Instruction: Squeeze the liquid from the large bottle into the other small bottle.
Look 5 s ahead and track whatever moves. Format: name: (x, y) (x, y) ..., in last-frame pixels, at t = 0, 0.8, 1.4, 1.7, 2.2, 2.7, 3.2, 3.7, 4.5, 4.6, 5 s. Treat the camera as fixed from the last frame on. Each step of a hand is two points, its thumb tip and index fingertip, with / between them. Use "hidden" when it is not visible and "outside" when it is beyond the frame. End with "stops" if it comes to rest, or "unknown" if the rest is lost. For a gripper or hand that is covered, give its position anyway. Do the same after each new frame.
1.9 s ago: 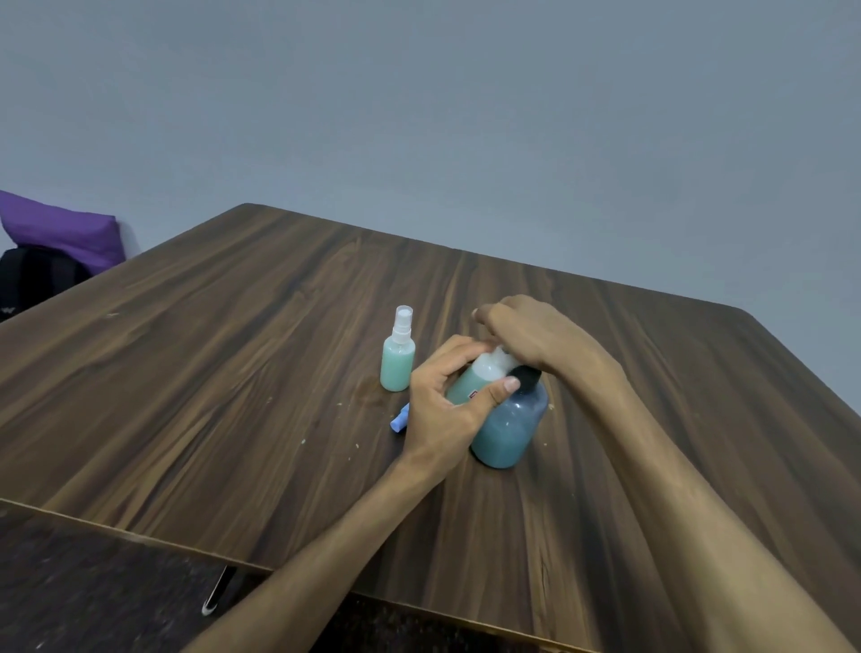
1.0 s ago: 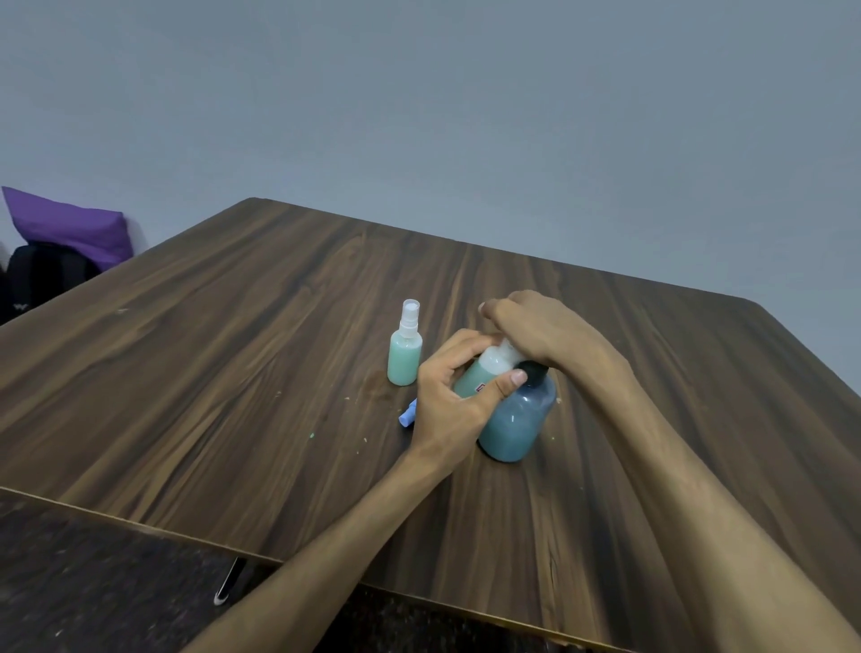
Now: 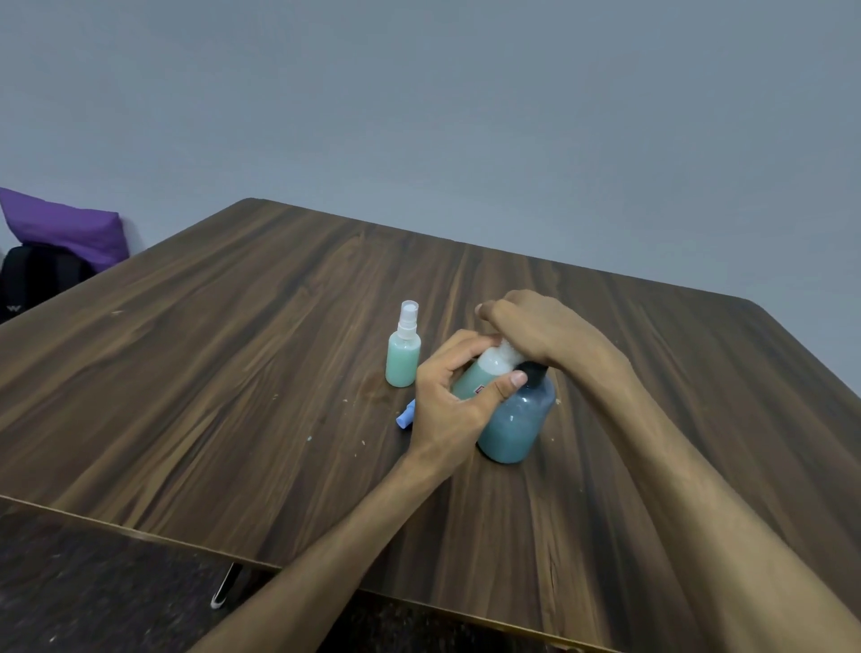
right hand: (484, 308)/(492, 337) (488, 301)/(500, 332) (486, 301)/(497, 335) (488, 294)/(503, 330) (480, 292)/(496, 328) (478, 288)/(494, 327) (480, 294)/(494, 334) (484, 289)/(502, 328) (481, 287)/(500, 332) (485, 281)/(504, 324) (480, 291)/(499, 332)

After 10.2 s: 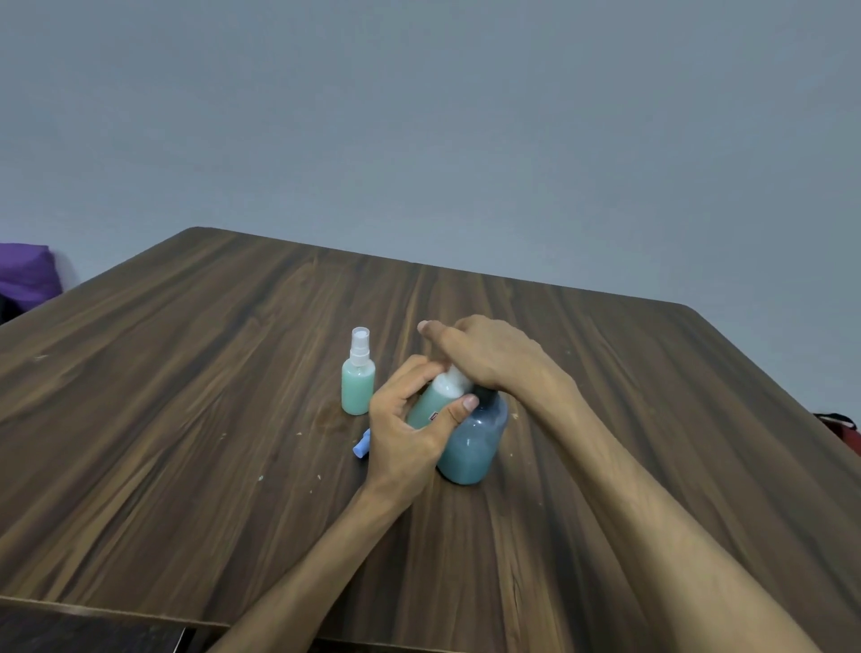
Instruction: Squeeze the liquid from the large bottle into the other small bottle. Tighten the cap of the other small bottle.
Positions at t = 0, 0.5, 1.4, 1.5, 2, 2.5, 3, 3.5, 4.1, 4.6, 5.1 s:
left hand: (470, 390)/(463, 379) (471, 391)/(465, 373) (470, 392)/(460, 375) (469, 392)/(458, 377) (468, 392)/(460, 380) (471, 393)/(463, 378) (468, 392)/(460, 382) (469, 393)/(461, 383) (467, 389)/(459, 364) (455, 379)/(449, 362) (442, 384)/(447, 383)
right hand: (425, 319)/(450, 360) (422, 319)/(441, 360) (427, 312)/(449, 359) (426, 312)/(450, 359) (425, 313)/(449, 358) (423, 311)/(449, 361) (418, 309)/(447, 361) (421, 302)/(449, 355) (473, 273)/(479, 321) (544, 360)/(537, 371) (474, 448)/(474, 444)

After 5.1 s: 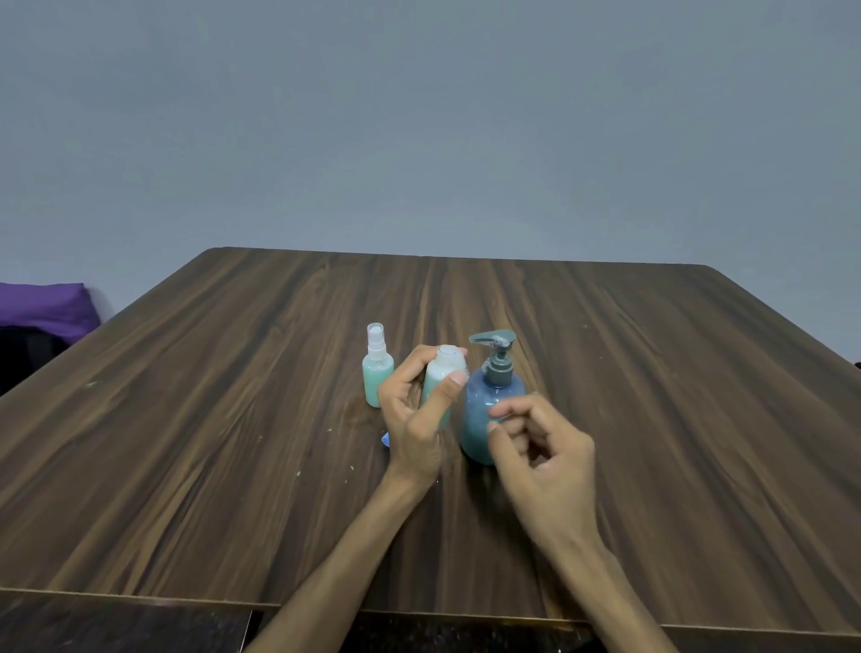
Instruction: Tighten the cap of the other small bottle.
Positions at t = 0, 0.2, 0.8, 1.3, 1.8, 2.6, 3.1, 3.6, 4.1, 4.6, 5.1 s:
small bottle of green liquid: (443, 382) (442, 385) (434, 381) (423, 390) (371, 384) (365, 390) (395, 399) (392, 404) stops
blue spray cap with tube: (386, 439) (386, 439) hidden hidden (395, 435) (429, 343) (439, 290) (399, 353) (398, 356) (402, 362) (407, 363)
left hand: (455, 368)/(461, 367) (452, 371)/(462, 369) (424, 363)/(454, 352) (429, 402)/(428, 382) (375, 391)/(383, 367) (371, 391)/(385, 375) (395, 400)/(411, 384) (393, 400)/(413, 384) (392, 398)/(415, 375) (394, 404)/(415, 385) (394, 401)/(416, 389)
right hand: (494, 427)/(492, 422) (458, 434)/(459, 393) (421, 394)/(439, 373) (421, 409)/(428, 384) (408, 447)/(395, 431) (423, 353)/(438, 333) (436, 301)/(447, 291) (400, 369)/(402, 348) (400, 373)/(404, 344) (401, 378)/(399, 360) (396, 371)/(406, 363)

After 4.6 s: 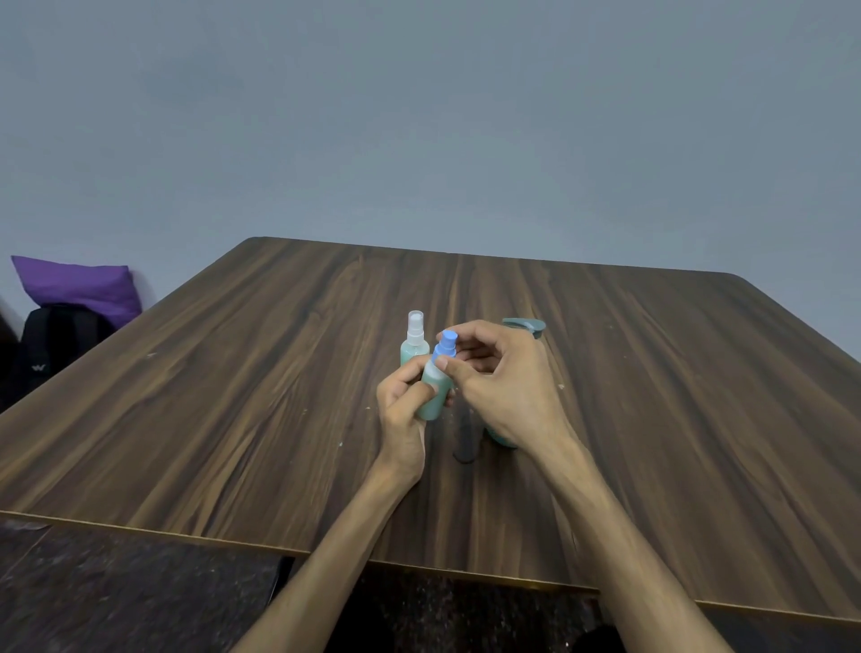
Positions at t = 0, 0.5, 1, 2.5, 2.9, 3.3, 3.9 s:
small bottle of green liquid: (433, 388) (436, 387) (438, 397) (437, 384) (445, 380) (454, 389) (458, 395)
blue spray cap with tube: (445, 345) (451, 345) (453, 352) (469, 351) (451, 345) (454, 359) (461, 359)
large blue pump bottle: (517, 390) (517, 390) (517, 390) (517, 390) (517, 390) (517, 390) (539, 396)
left hand: (434, 383)/(451, 369) (435, 381)/(453, 372) (441, 384)/(461, 370) (454, 380)/(465, 366) (466, 372)/(457, 362) (472, 386)/(462, 376) (447, 395)/(431, 364)
right hand: (442, 360)/(441, 343) (439, 352)/(448, 346) (423, 353)/(460, 347) (449, 353)/(469, 368) (553, 374)/(536, 380) (539, 357)/(544, 340) (496, 407)/(533, 354)

